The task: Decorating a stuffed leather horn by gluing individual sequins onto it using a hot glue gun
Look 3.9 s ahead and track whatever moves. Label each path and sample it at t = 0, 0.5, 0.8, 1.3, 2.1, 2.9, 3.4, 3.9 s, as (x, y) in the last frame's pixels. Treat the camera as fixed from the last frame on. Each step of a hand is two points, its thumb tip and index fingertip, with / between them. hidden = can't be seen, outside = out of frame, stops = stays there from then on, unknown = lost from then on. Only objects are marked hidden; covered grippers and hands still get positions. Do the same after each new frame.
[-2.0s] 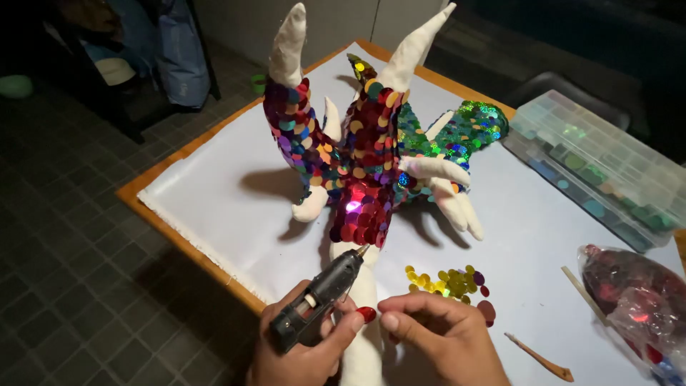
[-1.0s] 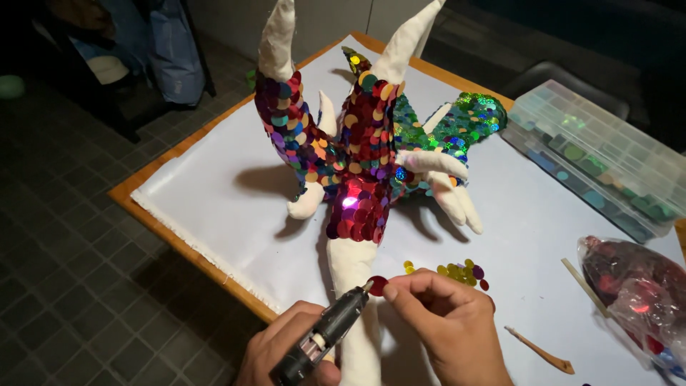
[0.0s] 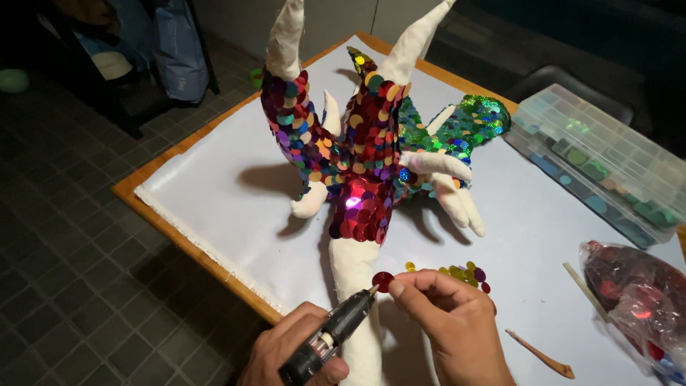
black hot glue gun: (328, 337) (318, 331) (268, 304) (273, 300) (284, 302) (288, 324) (296, 319) (302, 330)
red sequin: (383, 282) (386, 271) (336, 254) (327, 236) (330, 239) (334, 242) stops
purple sequin: hidden hidden (466, 339) (466, 339) (466, 339) (466, 339) (440, 379) hidden
left hand: (343, 366)/(331, 348) (331, 354)/(324, 343) (271, 326)/(295, 311) (263, 315)/(294, 306) (277, 298)/(298, 308) (284, 336)/(304, 332) (290, 330)/(311, 327) (313, 359)/(322, 344)
right hand: (392, 285)/(388, 286) (395, 278)/(394, 277) (338, 274)/(338, 261) (323, 254)/(327, 244) (349, 269)/(326, 239) (478, 311)/(476, 308) (463, 378)/(446, 361) outside/(401, 373)

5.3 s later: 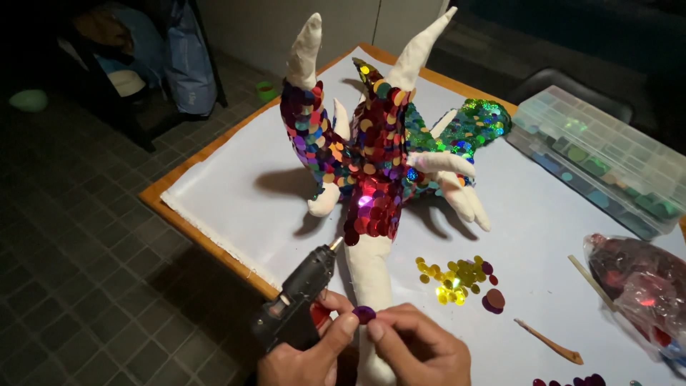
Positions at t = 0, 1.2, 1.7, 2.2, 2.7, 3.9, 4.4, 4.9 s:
black hot glue gun: (297, 295) (334, 321) (331, 317) (297, 291) (295, 291) hidden hidden (287, 319)
purple sequin: (363, 314) (378, 274) (384, 265) (355, 235) (359, 240) stops
brownish-red sequin: (495, 299) (495, 299) (495, 299) (495, 299) (495, 299) (495, 299) (518, 289) (515, 289)
left hand: (347, 315)/(329, 302) (350, 350)/(352, 327) (346, 342)/(342, 326) (299, 310)/(318, 302) (296, 308)/(317, 303) unknown
right hand: (370, 326)/(369, 324) (389, 280)/(383, 283) (392, 271)/(391, 272) (362, 250)/(362, 242) (376, 262)/(364, 239) (557, 299)/(537, 275) (531, 317)/(525, 282) (487, 325)/(491, 296)

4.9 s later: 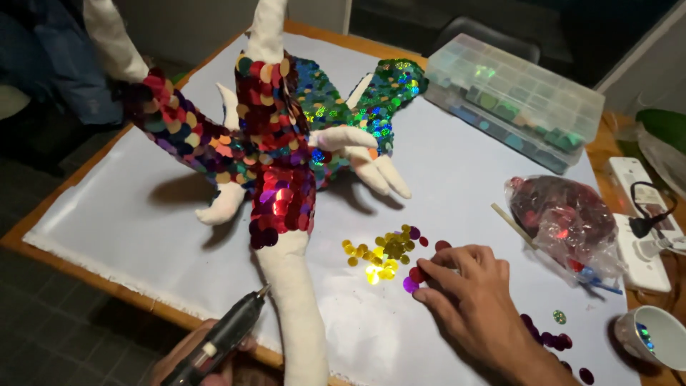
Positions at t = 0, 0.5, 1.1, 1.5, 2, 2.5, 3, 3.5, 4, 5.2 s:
black hot glue gun: (218, 341) (212, 359) (224, 354) (231, 311) (250, 330) (239, 345) (243, 340) (246, 339) (251, 339) (206, 314)
red sequin: (418, 274) (407, 281) (334, 277) (290, 311) (282, 325) (308, 268) (304, 271) (307, 267) (308, 263) (275, 243)
left hand: (211, 324)/(243, 334) outside/(249, 358) outside/(259, 357) (279, 322)/(268, 312) (272, 335)/(268, 332) (244, 380)/(270, 339) (252, 369)/(270, 346) (256, 365)/(271, 346) (261, 361)/(271, 343) (208, 330)/(240, 321)
right hand: (416, 298)/(418, 268) (399, 292)/(408, 283) (341, 268)/(338, 278) (296, 310)/(296, 308) (280, 329)/(276, 332) (316, 269)/(314, 273) (313, 273)/(309, 275) (315, 270)/(312, 271) (315, 264)/(314, 270) (277, 274)/(272, 242)

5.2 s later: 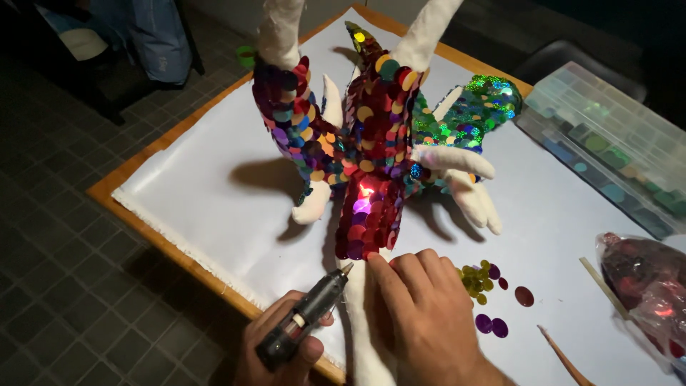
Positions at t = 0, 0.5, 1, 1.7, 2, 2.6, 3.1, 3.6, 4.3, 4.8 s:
black hot glue gun: (302, 317) (305, 320) (308, 319) (332, 351) (346, 362) (348, 348) (350, 347) (349, 337) (335, 326) (330, 325)
purple sequin: (483, 323) (482, 328) (480, 331) (437, 368) (411, 298) (396, 287) (397, 281) (407, 259) (385, 254) (375, 254)
left hand: (315, 342)/(326, 328) (320, 344)/(330, 327) (328, 344)/(335, 323) outside/(353, 351) outside/(367, 357) (374, 383)/(360, 363) (374, 378)/(353, 363) (374, 367)/(362, 348) (356, 354)/(357, 336) (352, 351)/(352, 330)
right hand: (372, 288)/(374, 254) (400, 294)/(396, 246) (479, 357)/(481, 320) (454, 371)/(460, 375) (424, 301)/(416, 307) (407, 294)/(401, 297) (410, 290)/(404, 287) (422, 270)/(416, 273) (396, 277)/(398, 259) (408, 292)/(393, 256)

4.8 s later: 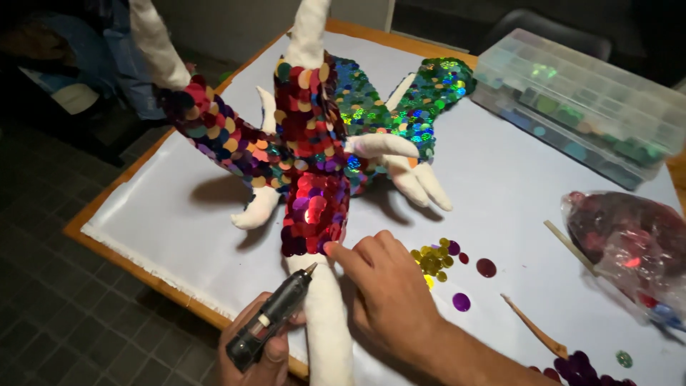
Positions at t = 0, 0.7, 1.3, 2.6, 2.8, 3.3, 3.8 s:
black hot glue gun: (268, 317) (254, 310) (236, 311) (254, 303) (254, 306) (247, 324) (239, 333)
purple sequin: (461, 302) (461, 302) (461, 302) (461, 302) (461, 302) (464, 303) (443, 364)
left hand: (280, 337)/(299, 321) (262, 334)/(283, 288) (239, 333)/(276, 277) (261, 325)/(280, 277) (257, 332)/(276, 275) (254, 349)/(285, 312) (231, 361)/(234, 336)
right hand: (355, 278)/(331, 246) (336, 300)/(304, 247) (338, 287)/(307, 244) (366, 297)/(329, 224) (355, 281)/(329, 222) (459, 312)/(462, 292) outside/(439, 372)

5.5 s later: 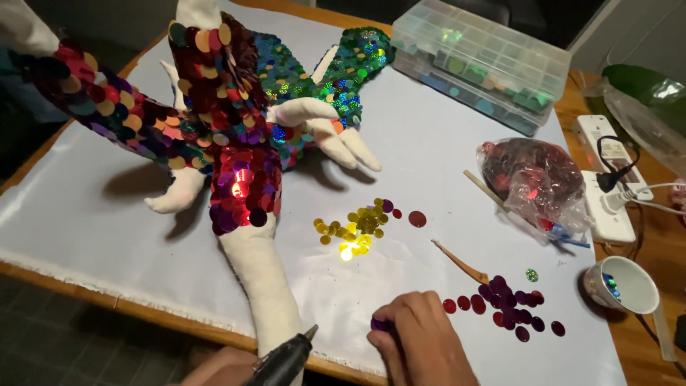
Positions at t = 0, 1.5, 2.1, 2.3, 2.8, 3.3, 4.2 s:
black hot glue gun: hidden (218, 277) (239, 276) (240, 277) (243, 280) (220, 290) (212, 290)
purple sequin: (381, 325) (271, 243) (280, 223) (281, 222) (284, 215) (278, 214) (269, 212)
right hand: (372, 332)/(377, 318) (280, 244)/(277, 250) (290, 226)/(285, 230) (292, 224)/(287, 228) (294, 215)/(291, 224) (279, 217)/(284, 218) (269, 224)/(268, 215)

